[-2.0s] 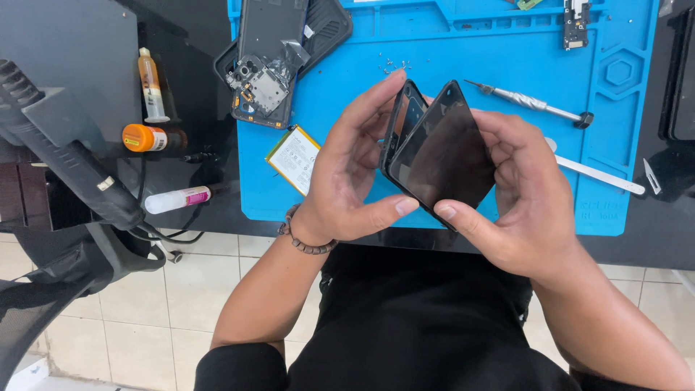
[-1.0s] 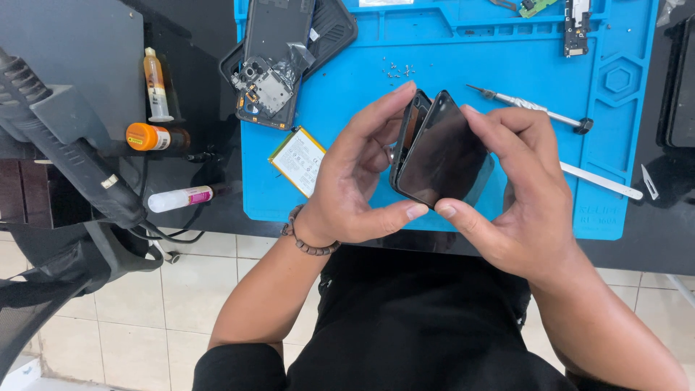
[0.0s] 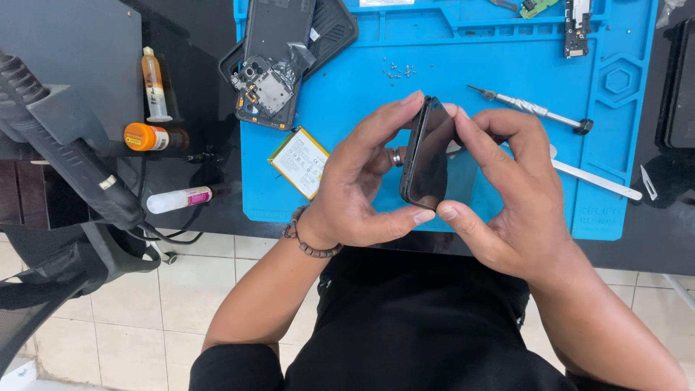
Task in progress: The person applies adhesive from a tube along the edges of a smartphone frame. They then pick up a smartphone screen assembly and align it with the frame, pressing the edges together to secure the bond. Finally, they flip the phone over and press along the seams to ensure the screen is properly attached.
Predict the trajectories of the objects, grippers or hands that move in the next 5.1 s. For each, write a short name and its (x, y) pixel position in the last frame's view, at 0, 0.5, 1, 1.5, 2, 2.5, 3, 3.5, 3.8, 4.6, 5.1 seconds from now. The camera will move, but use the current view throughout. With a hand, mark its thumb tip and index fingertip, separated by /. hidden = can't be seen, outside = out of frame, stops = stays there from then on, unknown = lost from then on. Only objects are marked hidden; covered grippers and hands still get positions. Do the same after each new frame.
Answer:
black smartphone screen assembly: (439, 160) (438, 161) (442, 162) (462, 174) (469, 187) (469, 196) (478, 201) (508, 223) (515, 229) (454, 196) (461, 209)
smartphone frame with orange flex cables: (413, 150) (416, 153) (419, 148) hidden hidden hidden (467, 178) (504, 213) (514, 219) (484, 198) (467, 186)
left hand: (429, 208)/(412, 106) (431, 211)/(416, 115) (424, 211)/(419, 110) (433, 165)/(440, 129) (436, 168)/(447, 133) (454, 189)/(458, 148) (460, 208)/(456, 167) (484, 227)/(493, 202) (499, 232)/(507, 209) (383, 179)/(379, 156) (365, 193)/(358, 162)
right hand: (444, 204)/(461, 117) (443, 205)/(457, 121) (427, 218)/(464, 121) (428, 214)/(502, 139) (498, 188)/(491, 170) (497, 199)/(497, 183) (507, 207)/(514, 192) (540, 222)/(544, 199) (550, 222)/(556, 209) (501, 231)/(498, 200) (508, 229)/(506, 205)

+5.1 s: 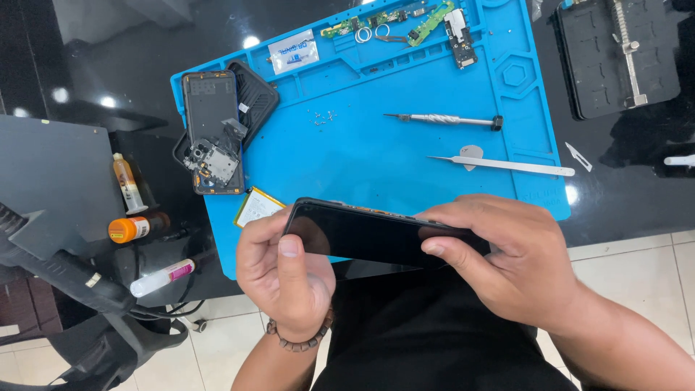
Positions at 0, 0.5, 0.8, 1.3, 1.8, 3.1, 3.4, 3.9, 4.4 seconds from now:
black smartphone screen assembly: (380, 236) (384, 254) (381, 243) (397, 226) (388, 239) (382, 227) (376, 236) (394, 236) (380, 234)
smartphone frame with orange flex cables: (380, 214) (385, 234) (382, 225) (398, 199) (386, 233) (368, 219) (371, 224) hidden hidden
left hand: (287, 244)/(281, 217) (336, 239)/(332, 231) (319, 235)/(318, 224) (333, 258)/(287, 186) (355, 270)/(325, 240) (319, 259)/(309, 227) (334, 260)/(309, 227) (319, 255)/(317, 237) (327, 237)/(309, 219)
right hand: (428, 243)/(424, 221) (426, 259)/(417, 217) (441, 242)/(436, 220) (472, 211)/(466, 191) (456, 218)/(452, 199) (446, 229)/(438, 214) (446, 232)/(441, 211) (442, 237)/(440, 215) (435, 233)/(436, 214)

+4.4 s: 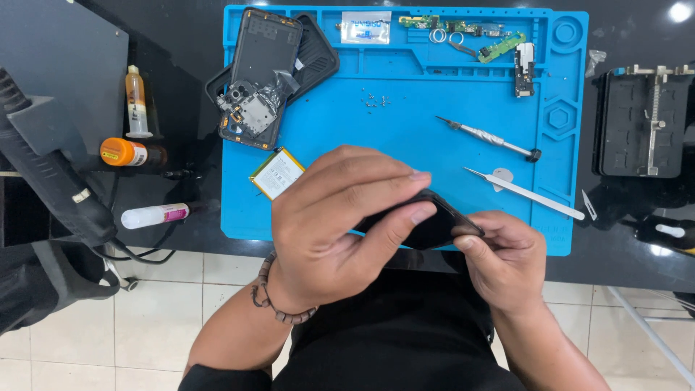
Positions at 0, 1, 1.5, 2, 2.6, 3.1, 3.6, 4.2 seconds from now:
black smartphone screen assembly: (432, 223) (436, 144) (441, 149) (443, 177) (445, 211) (452, 225) (466, 234) (434, 234)
smartphone frame with orange flex cables: hidden hidden hidden hidden (445, 176) (452, 206) (466, 229) (433, 213)
left hand: (429, 206)/(422, 183) (434, 207)/(415, 160) (426, 202)/(412, 163) (420, 203)/(411, 192) (411, 203)/(405, 188) (418, 226)/(413, 210) (425, 251)/(422, 232) (412, 229)/(405, 208)
right hand: (461, 238)/(465, 221) (465, 213)/(461, 187) (474, 214)/(458, 201) (476, 212)/(468, 213) (471, 227)/(462, 227) (475, 234)/(467, 240) (473, 239)/(465, 235) (462, 252)/(456, 229)

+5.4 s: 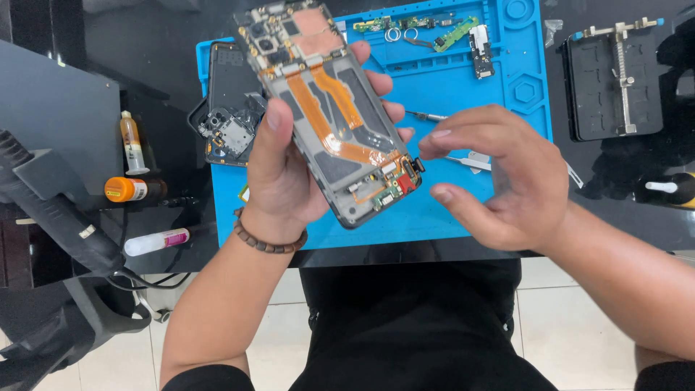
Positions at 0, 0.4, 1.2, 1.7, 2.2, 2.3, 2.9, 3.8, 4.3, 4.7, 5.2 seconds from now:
smartphone frame with orange flex cables: (329, 113) (348, 94) (366, 109) (368, 112) (367, 113) (368, 113) (369, 116) (367, 117) (364, 116) (366, 116) (368, 107)
left hand: (280, 111)/(362, 50) (290, 72)/(380, 46) (315, 79)/(395, 69) (315, 80)/(395, 70) (314, 81)/(394, 69) (314, 81)/(394, 70) (317, 87)/(400, 74) (315, 91)/(399, 71) (310, 96)/(398, 68) (318, 94)/(401, 72) (335, 85)/(396, 74)
right hand: (439, 184)/(441, 141) (415, 173)/(428, 135) (429, 172)/(428, 144) (428, 172)/(426, 148) (428, 175)/(431, 151) (427, 176)/(431, 152) (425, 176)/(427, 160) (430, 183)/(431, 160) (437, 187)/(432, 160) (427, 187)/(424, 165) (430, 157)/(422, 160)

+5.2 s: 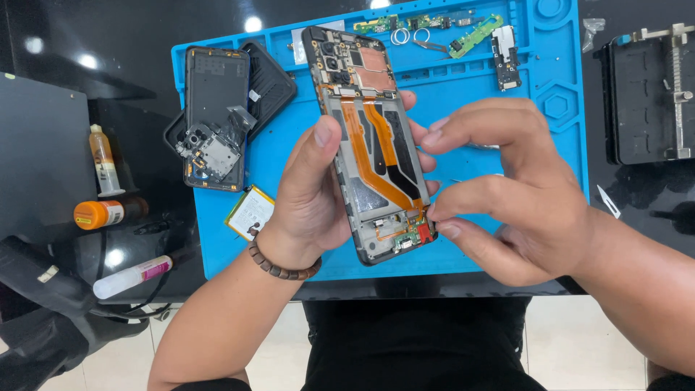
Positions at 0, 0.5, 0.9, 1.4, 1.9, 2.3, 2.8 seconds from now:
smartphone frame with orange flex cables: (370, 147) (375, 145) (384, 150) (383, 151) (358, 135) (363, 137) (366, 138)
left hand: (327, 126)/(406, 100) (336, 125)/(408, 99) (349, 129)/(413, 129) (345, 130)/(414, 129) (290, 106)/(395, 86) (297, 108)/(397, 89) (308, 114)/(399, 90)
right hand: (448, 213)/(437, 214) (442, 215)/(433, 215) (453, 215)/(440, 226) (452, 214)/(447, 226) (439, 232)/(444, 194) (430, 227)/(435, 196) (441, 221)/(435, 197)

